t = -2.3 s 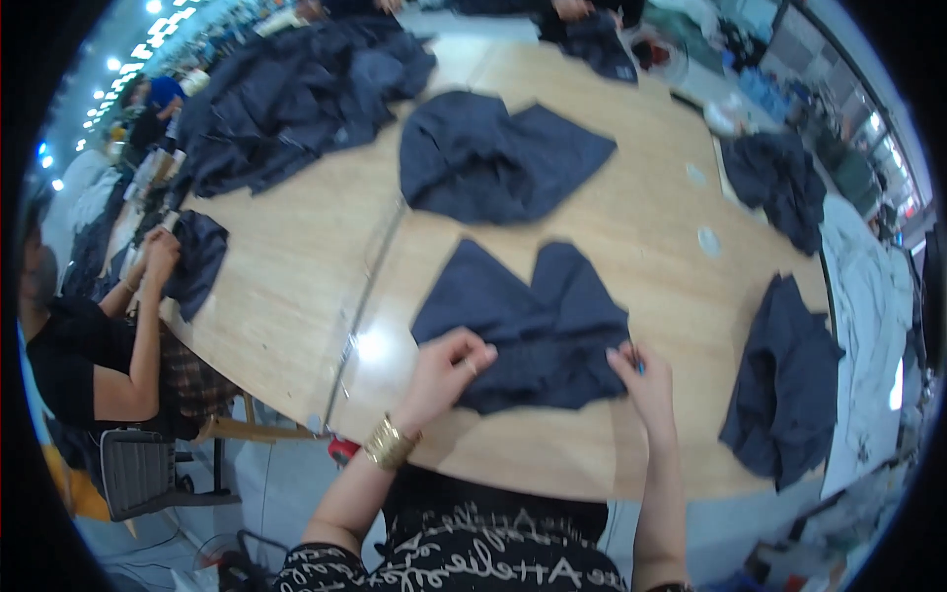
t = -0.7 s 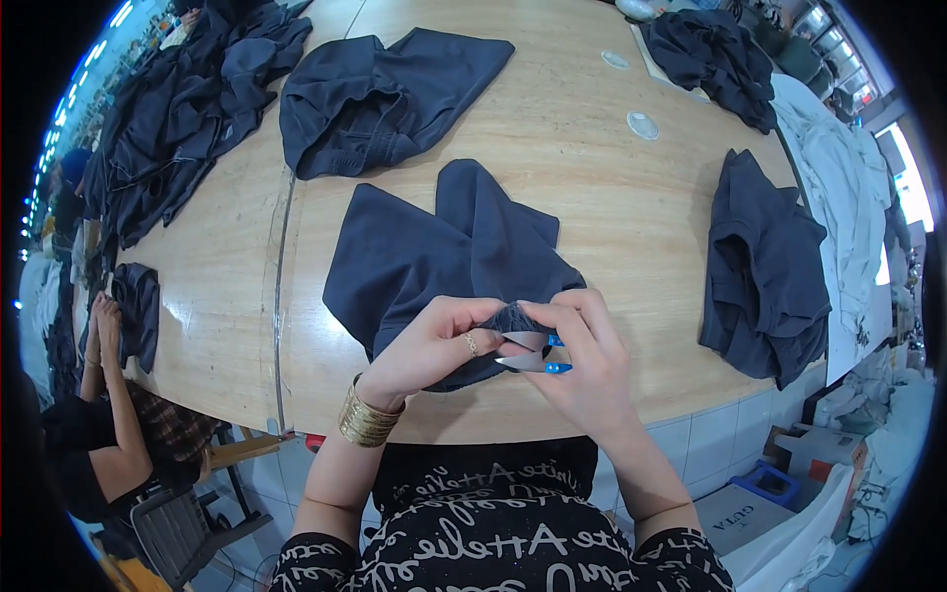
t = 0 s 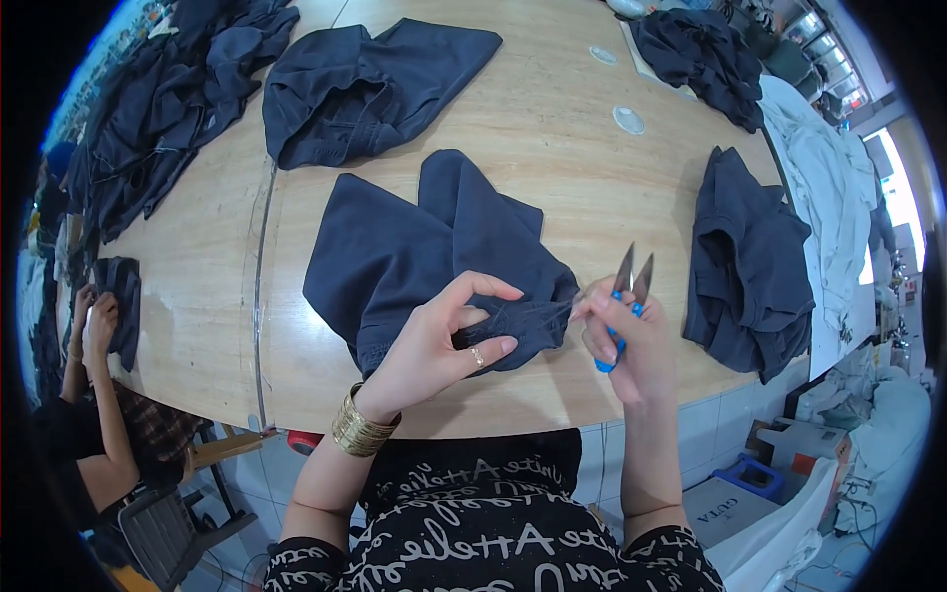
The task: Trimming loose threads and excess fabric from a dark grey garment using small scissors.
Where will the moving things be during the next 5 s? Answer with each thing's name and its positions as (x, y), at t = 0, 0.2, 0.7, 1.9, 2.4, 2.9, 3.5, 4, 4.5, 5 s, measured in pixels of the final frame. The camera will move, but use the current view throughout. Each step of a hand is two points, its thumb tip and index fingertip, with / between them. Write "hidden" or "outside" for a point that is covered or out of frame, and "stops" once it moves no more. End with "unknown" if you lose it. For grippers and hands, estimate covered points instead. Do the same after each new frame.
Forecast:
dark grey shorts: (441, 259) (438, 259) (441, 261) (434, 264) (437, 261) (434, 265) (435, 265) (430, 259) (435, 248) (399, 267)
blue-handled thread snips: (626, 303) (628, 305) (680, 306) (569, 333) (557, 332) (583, 338) (626, 315) (593, 310) (615, 272) (621, 311)
left hand: (511, 344)/(510, 294) (516, 339)/(515, 289) (513, 347)/(517, 300) (491, 334)/(501, 268) (494, 333)/(504, 270) (495, 337)/(504, 276) (495, 341)/(519, 303) (519, 350)/(527, 312) (529, 310)/(503, 320) (511, 292)/(491, 299)
right hand: (591, 298)/(579, 307) (602, 296)/(584, 295) (626, 303)/(630, 271) (550, 356)/(566, 317) (541, 351)/(556, 319) (544, 367)/(543, 330) (576, 328)/(580, 310) (559, 331)/(564, 295) (587, 297)/(617, 260) (591, 329)/(598, 293)

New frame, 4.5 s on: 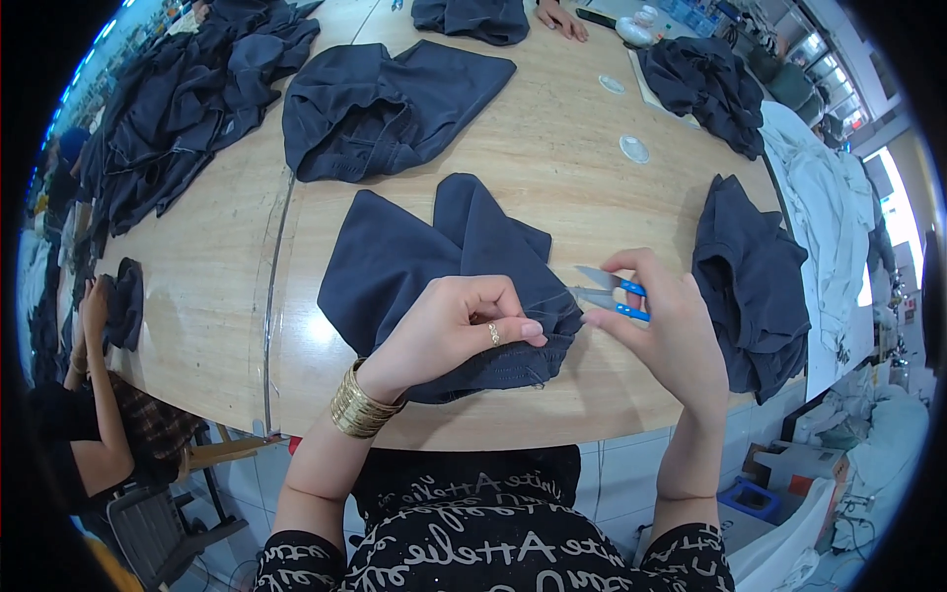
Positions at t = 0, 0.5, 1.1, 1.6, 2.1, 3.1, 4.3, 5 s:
dark grey shorts: (447, 266) (410, 284) (401, 289) (397, 273) (419, 262) hidden (415, 246) (416, 253)
blue-handled thread snips: (614, 293) (619, 330) (602, 324) (574, 354) (547, 342) (538, 341) (542, 327) (539, 330)
left hand: (533, 327)/(508, 337) (517, 311)/(497, 317) (516, 320)/(493, 323) (516, 307)/(503, 312) (514, 309)/(503, 316) unknown
right hand: (588, 316)/(616, 282) (591, 348)/(597, 313) (581, 335)/(575, 300) (552, 373)/(566, 336) (535, 358)/(554, 334) (523, 354)/(551, 336) (527, 344)/(548, 324) (526, 346)/(546, 328)

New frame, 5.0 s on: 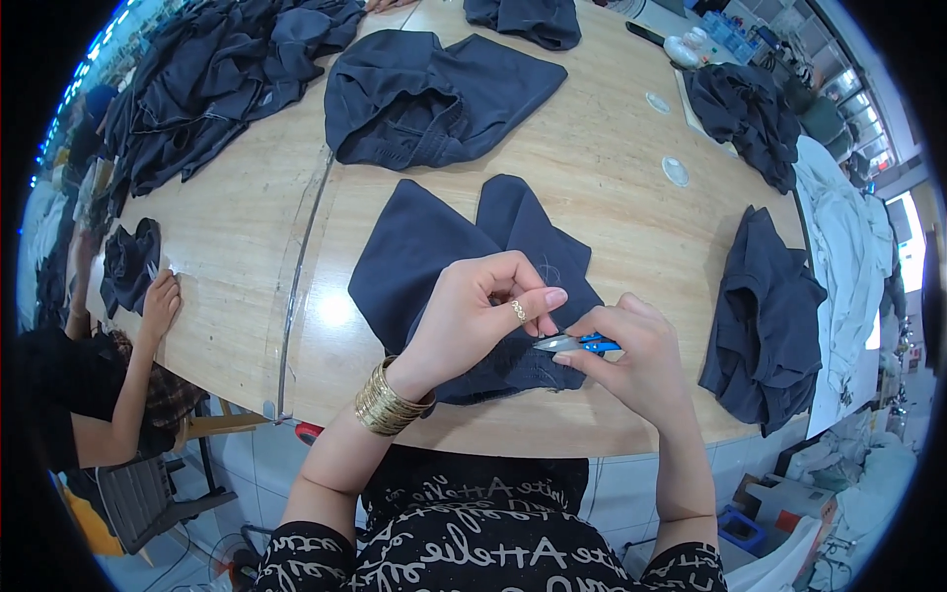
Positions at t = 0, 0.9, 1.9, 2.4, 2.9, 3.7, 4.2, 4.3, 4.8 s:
dark grey shorts: (466, 252) (460, 281) (497, 282) (496, 284) (489, 280) stops
blue-handled thread snips: (577, 343) (665, 354) (620, 389) (612, 362) (613, 368) (600, 370) (598, 370) (598, 372) (591, 378)
left hand: (553, 297)/(540, 306) (566, 373)/(547, 351) (550, 371)/(563, 335) (559, 383)/(562, 367) (537, 384)/(546, 347) (534, 380)/(556, 338) stops
right hand: (562, 358)/(585, 342) (612, 350)/(616, 325) (580, 385)/(584, 383) (577, 365)/(590, 359) (595, 391)/(616, 355) (594, 386)/(606, 360) (592, 386)/(604, 359) (593, 387)/(605, 362) (584, 398)/(596, 365)

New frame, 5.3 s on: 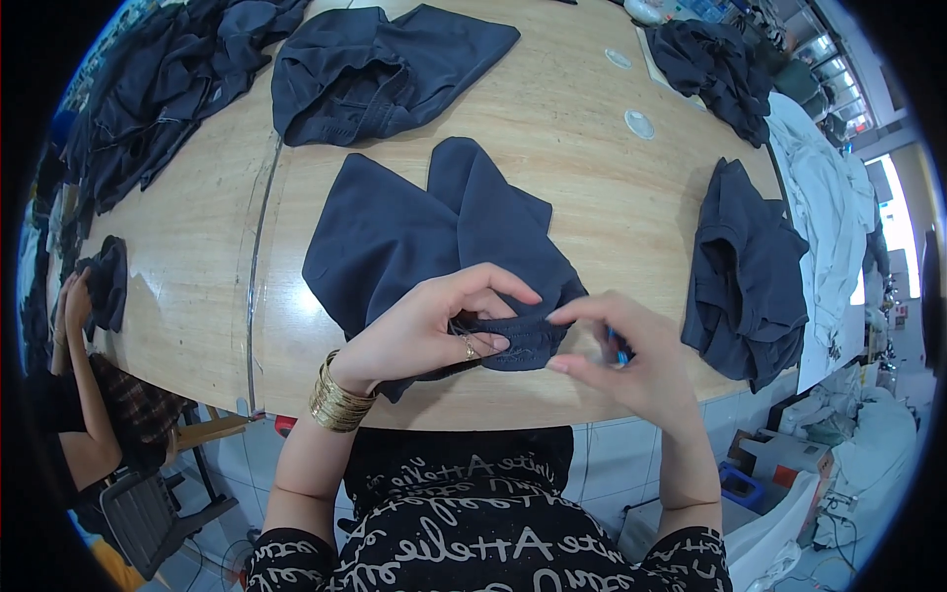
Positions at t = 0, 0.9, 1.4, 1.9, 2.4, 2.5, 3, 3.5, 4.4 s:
blue-handled thread snips: (610, 345) (585, 313) (609, 303) (570, 342) (570, 343) (572, 334) (564, 324) (561, 334) (578, 326)
left hand: (504, 352)/(530, 301) (519, 355)/(529, 325) (525, 331)/(525, 329) (527, 326)/(527, 325) (529, 324)/(531, 324) (527, 320)/(528, 322) (520, 309)/(527, 315) (525, 313)/(530, 317) (507, 373)/(516, 331)
right hand: (554, 363)/(563, 316) (532, 319)/(537, 315) (577, 322)/(592, 297) (559, 363)/(578, 335) (560, 357)/(587, 340) (563, 350)/(589, 333) (552, 344)/(570, 322) (548, 348)/(565, 330) (538, 345)/(551, 341)

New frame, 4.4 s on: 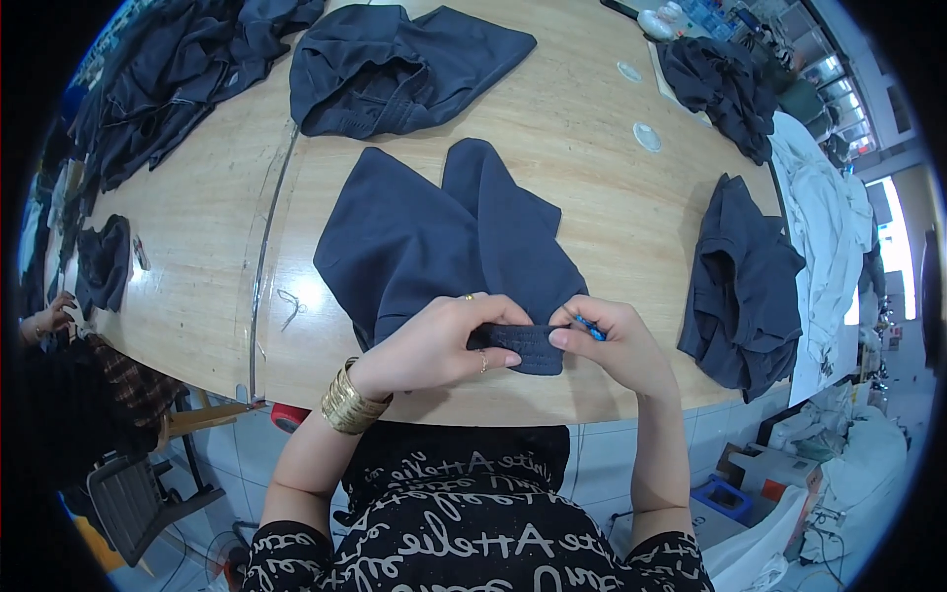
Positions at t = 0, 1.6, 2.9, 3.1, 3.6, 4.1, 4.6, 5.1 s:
dark grey shorts: (447, 252) (457, 246) (460, 242) (455, 237) stops
blue-handled thread snips: (584, 326) (574, 354) (629, 322) (627, 320) (627, 328) (594, 334) (587, 339) (592, 323)
left hand: (515, 367)/(525, 327) (532, 324)/(546, 311) (532, 333)/(546, 289) (548, 333)/(566, 288) (567, 318)/(564, 314) (554, 311)/(561, 311) (557, 314)/(561, 314) (555, 299)/(559, 307)
right hand: (546, 342)/(558, 339) (541, 324)/(555, 299) (591, 309)/(588, 305) (588, 308)/(585, 303) (590, 329)/(606, 306) (583, 351)/(600, 329) (579, 354)/(602, 334) (581, 341)/(599, 318)

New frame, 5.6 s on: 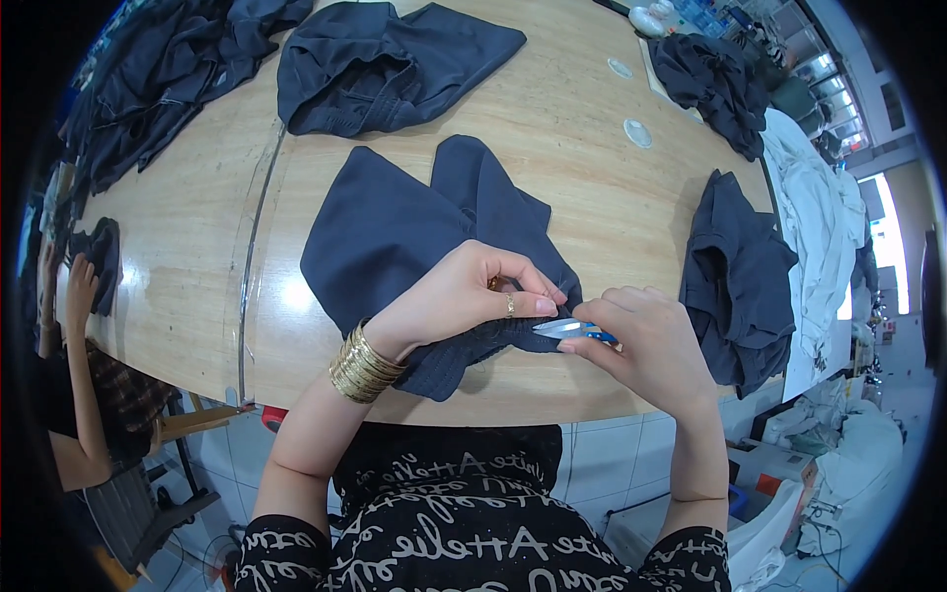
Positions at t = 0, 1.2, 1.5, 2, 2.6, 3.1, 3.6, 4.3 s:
dark grey shorts: (434, 237) (431, 234) (431, 234) (431, 232) (428, 217) (437, 248) (439, 238) (438, 238)
blue-handled thread snips: (576, 332) (580, 312) (572, 315) (574, 311) (578, 299) (600, 305) (570, 326) (559, 319)
left hand: (550, 305)/(550, 308) (540, 288)/(544, 297) (540, 286)/(544, 295) (536, 278)/(538, 290) (493, 249)/(491, 261) (526, 350)/(539, 310) (527, 305)/(512, 310) (528, 301)/(515, 309)
right hand: (566, 350)/(583, 322) (567, 331)/(584, 307) (562, 334)/(577, 311) (560, 327)/(578, 308) (562, 314)/(576, 295) (585, 321)/(599, 296) (557, 342)/(575, 322) (546, 339)/(565, 314)

